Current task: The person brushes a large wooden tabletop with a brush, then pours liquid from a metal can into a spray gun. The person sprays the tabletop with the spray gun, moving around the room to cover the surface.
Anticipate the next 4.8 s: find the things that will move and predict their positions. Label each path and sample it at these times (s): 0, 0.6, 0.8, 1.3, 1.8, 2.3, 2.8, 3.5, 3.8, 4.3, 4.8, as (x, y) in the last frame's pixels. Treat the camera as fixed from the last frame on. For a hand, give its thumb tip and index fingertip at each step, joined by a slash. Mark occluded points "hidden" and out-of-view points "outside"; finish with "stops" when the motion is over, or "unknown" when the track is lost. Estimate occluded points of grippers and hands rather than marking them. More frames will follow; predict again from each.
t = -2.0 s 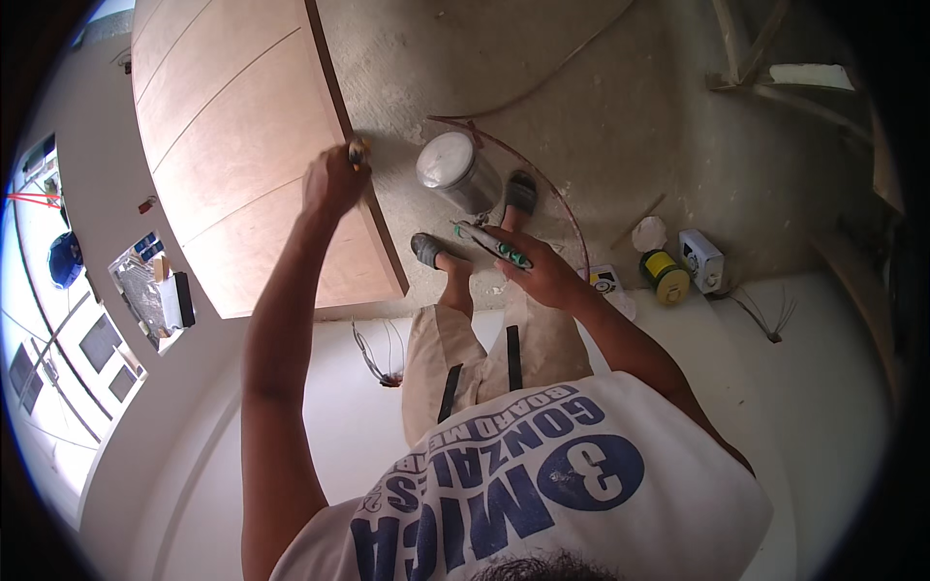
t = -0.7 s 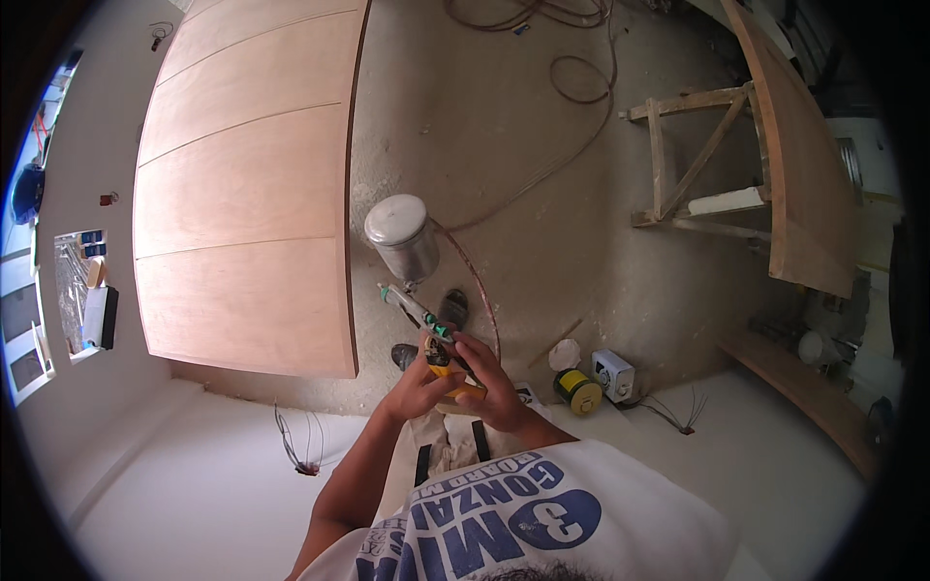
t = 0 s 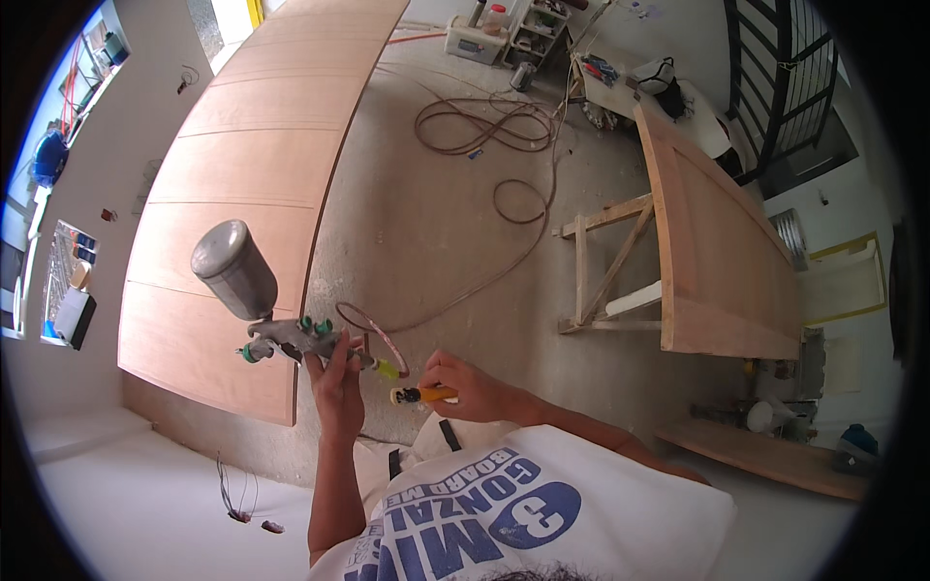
metal spray gun with cup: (269, 308) hidden hidden hidden (245, 462) (354, 423) (342, 474) (355, 421) (363, 375) (382, 257) (387, 184)
yellow-handled paintbrush: (427, 394) (538, 286) (632, 287) (707, 372) (491, 300) (446, 318) (330, 418) (355, 258) (330, 314) (363, 159) (368, 148)
long reddish air hose: (381, 331) (597, 441) (687, 452) (789, 367) (426, 475) (388, 454) (384, 343) (392, 354) (431, 252) (471, 174) (488, 121)
left hand: (350, 361)/(350, 333) (685, 131)/(758, 114) unknown
right hand: (433, 409)/(427, 393) (552, 317)/(539, 264) (646, 323)/(599, 269) (743, 344)/(676, 357) (506, 286)/(479, 255) (444, 326)/(452, 320) (336, 405)/(340, 405) (368, 250)/(371, 254) (339, 296)/(341, 300) (376, 144)/(378, 149) (377, 138)/(378, 143)

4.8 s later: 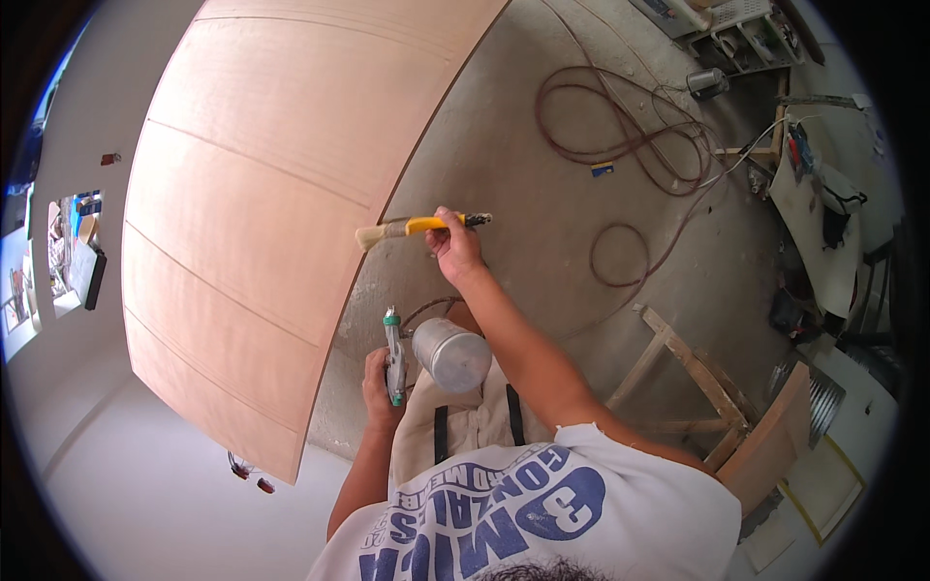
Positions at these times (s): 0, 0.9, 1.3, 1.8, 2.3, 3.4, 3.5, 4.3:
metal spray gun with cup: (424, 349) (570, 80) outside outside outside hidden hidden hidden
yellow-handled paintbrush: (421, 225) outside outside outside outside hidden hidden hidden
long reddish air hose: (632, 290) (683, 42) (703, 5) outside hidden hidden hidden hidden
left hand: (406, 365)/(388, 349) (537, 98)/(532, 65) outside outside outside unknown
right hand: (442, 211)/(443, 214) outside outside outside outside unknown

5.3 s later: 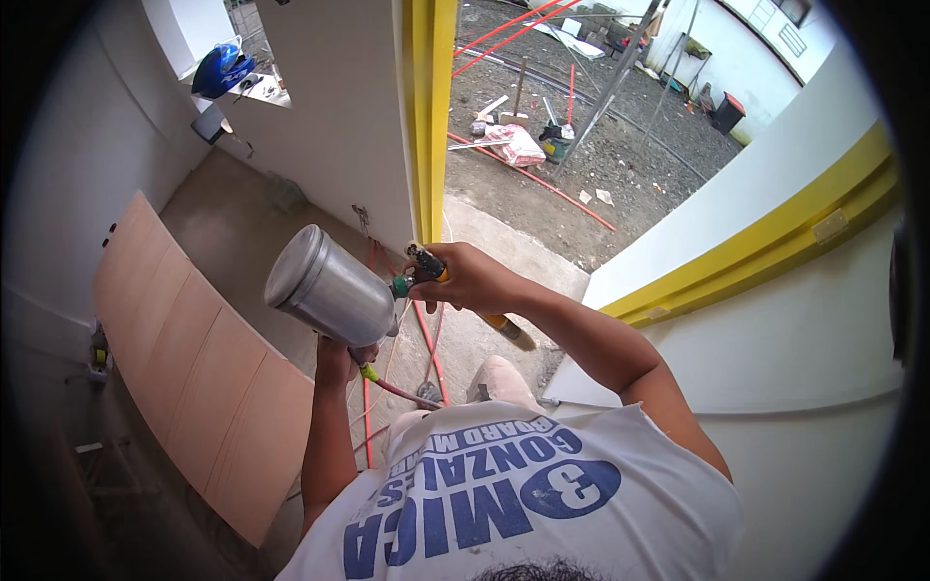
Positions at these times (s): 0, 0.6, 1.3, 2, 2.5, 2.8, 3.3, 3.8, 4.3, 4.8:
metal spray gun with cup: (346, 302) (296, 269) (305, 276) (330, 252) (349, 224) (362, 212) (391, 249) (373, 362) (394, 427) (335, 289)
yellow-handled paintbrush: (472, 298) (396, 194) (386, 185) (407, 167) (438, 148) (447, 137) (454, 139) (408, 207) (381, 284) (429, 308)
long reddish air hose: (407, 395) (417, 309) (433, 288) (445, 270) (461, 253) (474, 247) hidden hidden hidden (355, 476)
left hand: (347, 316)/(365, 314) (311, 282)/(316, 274) (323, 286)/(330, 283) (343, 256)/(344, 254) (370, 231)/(372, 238) (386, 218)/(387, 226) (409, 254)/(383, 236) (342, 367)/(338, 322) (369, 405)/(320, 395) (413, 313)/(334, 325)
right hand: (411, 291)/(410, 282) (356, 218)/(340, 216) (365, 213)/(342, 208) (382, 185)/(361, 186) (415, 163)/(391, 162) (433, 152)/(411, 143) (454, 161)/(434, 153) (413, 235)/(386, 228) (404, 317)/(362, 316) (421, 334)/(371, 321)

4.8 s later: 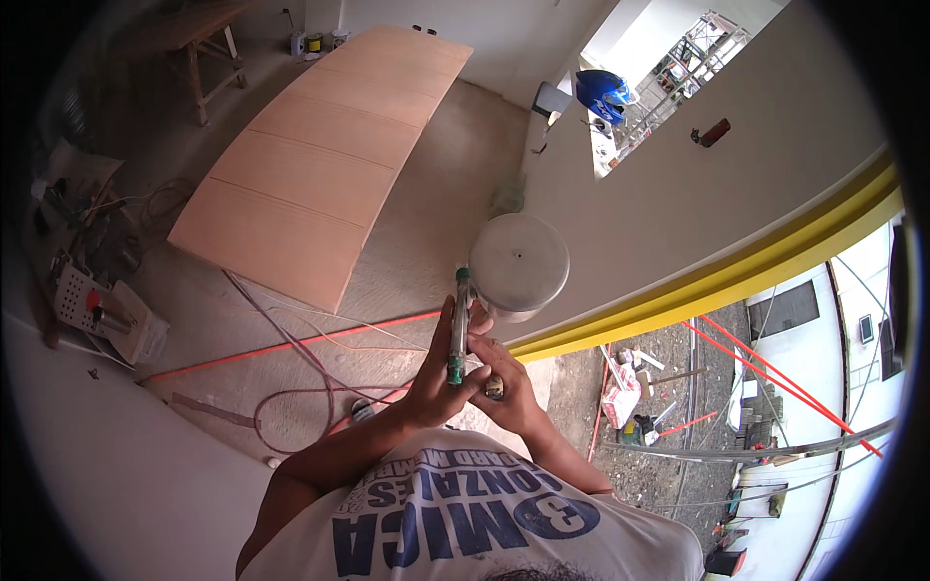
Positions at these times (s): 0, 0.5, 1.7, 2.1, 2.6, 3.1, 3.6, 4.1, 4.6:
metal spray gun with cup: (487, 293) (512, 342) (499, 341) (503, 328) (494, 321) (387, 314) (349, 355) (378, 367) (390, 347)
yellow-handled paintbrush: (494, 388) (478, 435) (466, 435) (466, 429) (457, 421) (406, 370) (420, 305) (350, 350) (354, 337)
long reddish air hose: (298, 356) (304, 387) (308, 360) (305, 367) (299, 364) (310, 361) (323, 340) (341, 320) (343, 308)
left hand: (489, 376)/(449, 300) (429, 338)/(437, 296) (419, 331)/(451, 285) (422, 317)/(459, 277) (424, 308)/(456, 277) (396, 384)/(396, 361) (348, 383)/(341, 375) (365, 379)/(353, 364) (372, 358)/(362, 339)
right hand: (463, 387)/(466, 337) (472, 430)/(472, 398) (459, 427)/(461, 384) (463, 424)/(467, 384) (453, 406)/(457, 380) (385, 381)/(380, 343) (427, 304)/(427, 303) (358, 336)/(359, 341) (362, 322)/(363, 327)

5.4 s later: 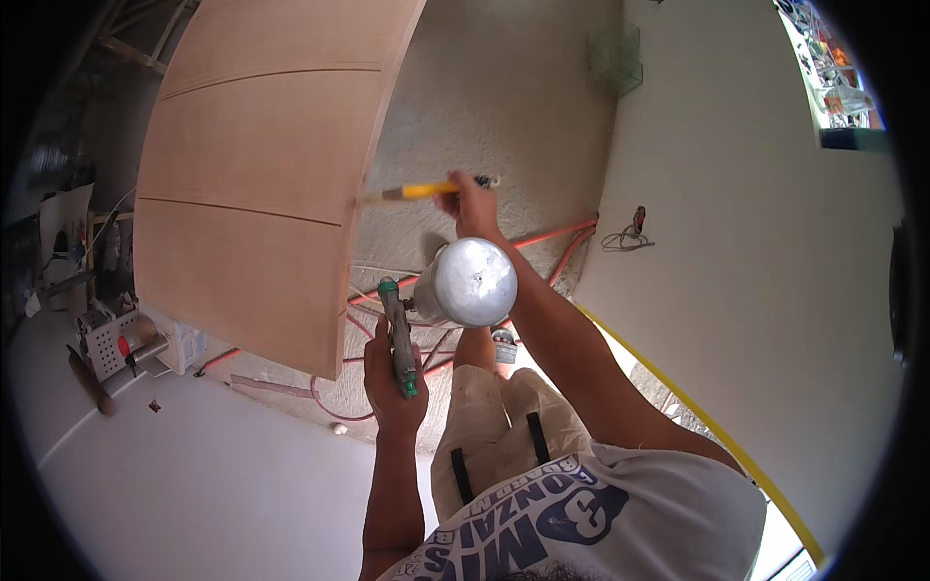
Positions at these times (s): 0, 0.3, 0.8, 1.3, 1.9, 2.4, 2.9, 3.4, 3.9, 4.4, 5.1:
metal spray gun with cup: (433, 305) (428, 248) (449, 190) (482, 92) outside outside outside outside outside stops
yellow-handled paintbrush: (424, 190) (437, 91) (448, 64) (459, 19) outside outside outside outside outside outside outside
long reddish air hose: (341, 414) (343, 350) (360, 254) (397, 131) outside hidden hidden hidden hidden hidden hidden
left hand: (412, 351)/(384, 321) (407, 290)/(383, 251) (424, 238)/(397, 190) (468, 122)/(437, 90) (497, 4)/outside outside outside outside outside stops
right hand: (453, 172)/(449, 181) (469, 79)/(465, 87) (475, 51)/(471, 58) (486, 10)/(480, 15) outside outside outside outside outside outside outside

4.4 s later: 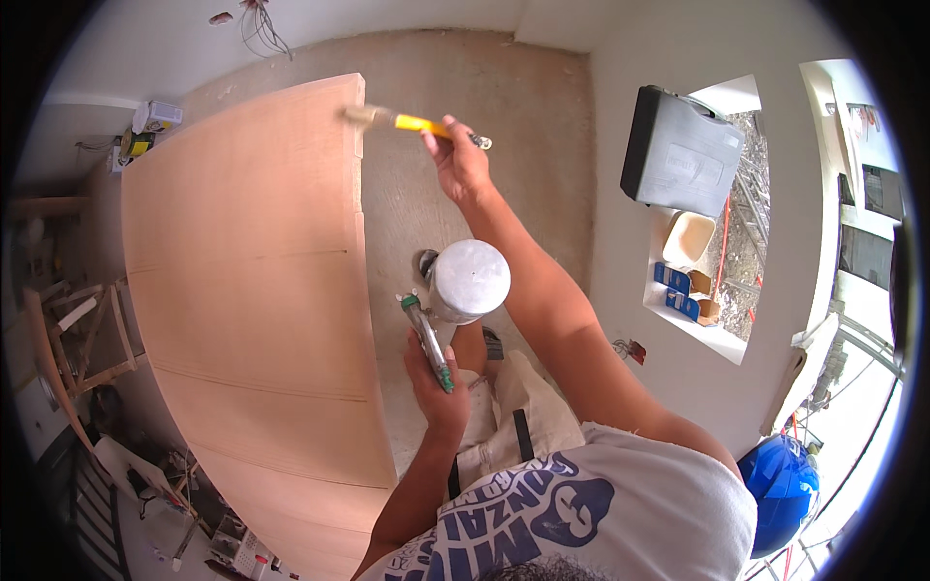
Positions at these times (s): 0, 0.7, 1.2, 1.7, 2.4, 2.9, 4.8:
metal spray gun with cup: (446, 308) (440, 248) (472, 311) (464, 455) (497, 566) outside hidden
yellow-handled paintbrush: (416, 125) (435, 41) (414, 39) (411, 130) (430, 579) outside outside
long reddish air hose: hidden hidden (402, 452) (427, 556) outside outside outside
left hand: (450, 350)/(412, 331) (444, 293)/(405, 271) (478, 355)/(434, 338) (483, 482)/(447, 479) (506, 565)/(503, 561) outside unknown
right hand: (450, 118)/(445, 123) (469, 40)/(464, 45) (445, 30)/(444, 34) (451, 97)/(448, 100) outside/(426, 579) outside outside

